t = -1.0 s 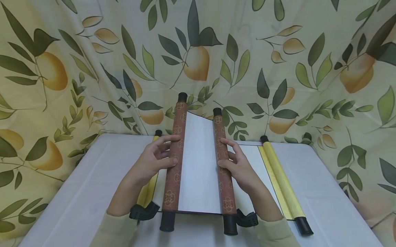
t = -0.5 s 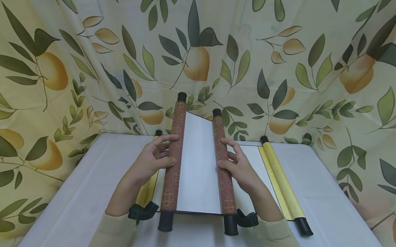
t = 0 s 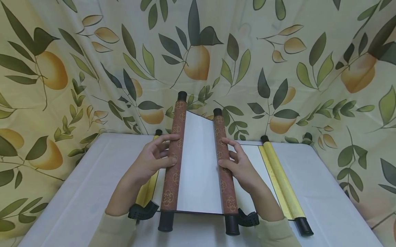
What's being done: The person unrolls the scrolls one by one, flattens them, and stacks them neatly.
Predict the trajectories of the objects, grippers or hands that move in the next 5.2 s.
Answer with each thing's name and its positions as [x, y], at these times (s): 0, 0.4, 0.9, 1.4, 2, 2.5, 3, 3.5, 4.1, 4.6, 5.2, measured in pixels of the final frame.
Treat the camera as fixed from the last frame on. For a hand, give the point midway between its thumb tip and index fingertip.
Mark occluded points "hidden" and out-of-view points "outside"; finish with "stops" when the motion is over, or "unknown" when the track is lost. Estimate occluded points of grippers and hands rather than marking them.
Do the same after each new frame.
left hand: [185, 148] [185, 148] [183, 148] [181, 147] [178, 145] [177, 144] [175, 143] [172, 141] [170, 140] [169, 139] [167, 139]

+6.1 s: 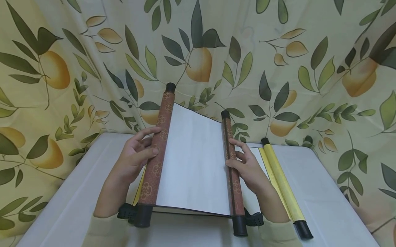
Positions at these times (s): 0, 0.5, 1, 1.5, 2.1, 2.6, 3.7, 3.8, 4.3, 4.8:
left hand: [167, 140] [165, 139] [162, 138] [161, 138] [160, 137] [158, 136] [154, 134] [154, 134] [152, 134] [167, 145]
right hand: [235, 150] [234, 150] [235, 150] [235, 150] [239, 149] [239, 149] [241, 148] [240, 148] [240, 149] [249, 152]

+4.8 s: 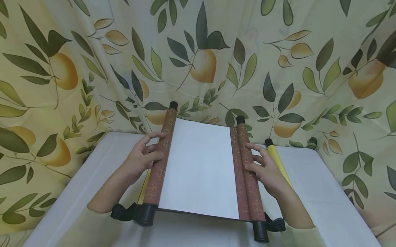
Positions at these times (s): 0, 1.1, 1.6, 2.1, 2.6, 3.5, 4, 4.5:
reddish-brown patterned scroll with white paper: [204, 165] [206, 175] [207, 176] [206, 176] [205, 176] [199, 173] stops
left hand: [171, 145] [177, 163] [176, 164] [174, 166] [169, 165] [160, 161] [162, 162] [158, 160]
right hand: [253, 153] [255, 159] [258, 159] [259, 160] [260, 160] [257, 159] [262, 161] [262, 161]

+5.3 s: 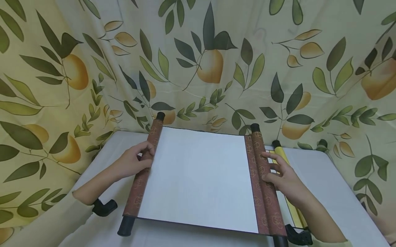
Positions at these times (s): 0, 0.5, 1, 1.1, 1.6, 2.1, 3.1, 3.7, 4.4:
left hand: [159, 158] [159, 160] [157, 156] [157, 157] [155, 156] [153, 154] [152, 155] [149, 155] [147, 157]
right hand: [269, 163] [269, 163] [273, 163] [273, 164] [273, 163] [274, 165] [276, 166] stops

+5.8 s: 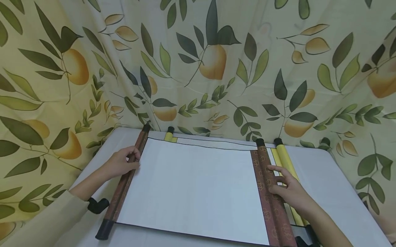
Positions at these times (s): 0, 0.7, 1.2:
reddish-brown patterned scroll with white paper: [199, 185] [198, 180] [197, 172]
left hand: [147, 162] [144, 156] [147, 148]
right hand: [275, 175] [272, 171] [267, 165]

